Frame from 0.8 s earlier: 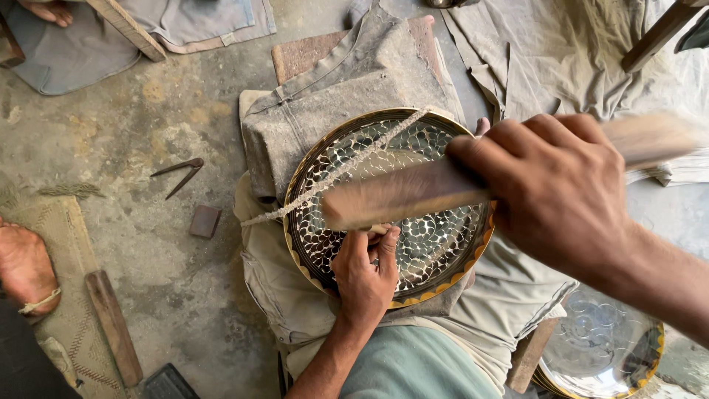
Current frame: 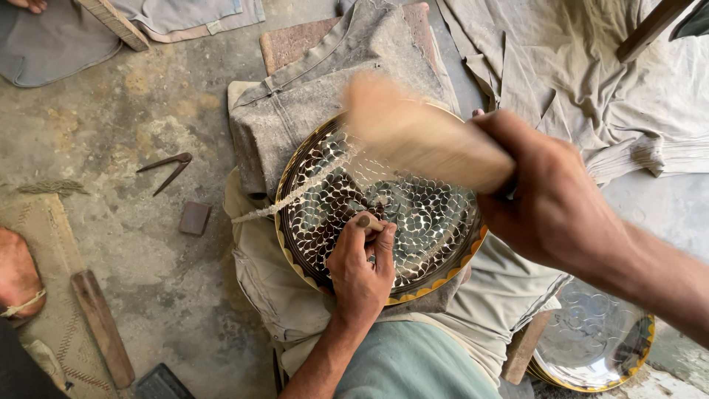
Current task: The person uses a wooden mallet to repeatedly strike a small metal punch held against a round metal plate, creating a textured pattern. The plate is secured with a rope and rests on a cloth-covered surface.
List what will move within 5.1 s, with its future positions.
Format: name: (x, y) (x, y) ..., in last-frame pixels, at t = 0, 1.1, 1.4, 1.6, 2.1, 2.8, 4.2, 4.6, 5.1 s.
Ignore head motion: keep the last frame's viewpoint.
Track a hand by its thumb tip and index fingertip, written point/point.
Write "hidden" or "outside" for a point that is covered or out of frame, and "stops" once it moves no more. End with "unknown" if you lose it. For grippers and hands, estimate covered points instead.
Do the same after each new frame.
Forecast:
wooden mallet stick: (471, 157) (535, 191) (519, 188) (539, 197) (505, 179) (543, 218) (499, 281) (519, 284) (489, 296)
small metal punch: (373, 224) (368, 234) (353, 226) (380, 226) (379, 223) (404, 225) (420, 242) (430, 246) (424, 257)
left hand: (392, 227)/(384, 224) (389, 229)/(381, 225) (373, 234)/(366, 225) (392, 235)/(384, 215) (392, 233)/(382, 218) (409, 234)/(415, 208) (403, 236)/(437, 228) (403, 234)/(437, 237) (402, 242)/(429, 247)
right hand: (485, 175)/(471, 147) (525, 202)/(507, 166) (541, 203)/(532, 160) (554, 205)/(528, 163) (518, 204)/(499, 160) (546, 226)/(538, 191) (502, 300)/(514, 273) (497, 306)/(512, 281) (493, 313)/(506, 284)

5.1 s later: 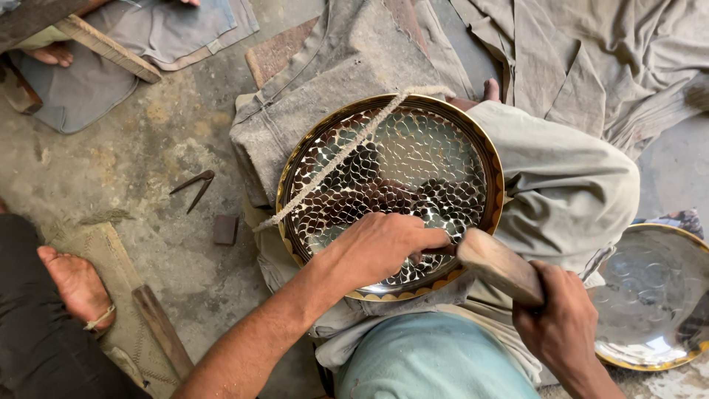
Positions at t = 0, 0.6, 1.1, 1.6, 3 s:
wooden mallet stick: (518, 279) (573, 211) (546, 173) (505, 164) (508, 150)
small metal punch: (436, 249) (378, 223) (388, 225) (389, 221) (391, 218)
left hand: (412, 236)/(440, 238) (393, 234)/(383, 214) (398, 231)/(392, 218) (398, 230)/(390, 216) (397, 232)/(391, 209)
right hand: (524, 296)/(536, 265) (541, 231)/(566, 192) (522, 189)/(511, 148) (525, 184)/(497, 148) (501, 186)/(501, 150)

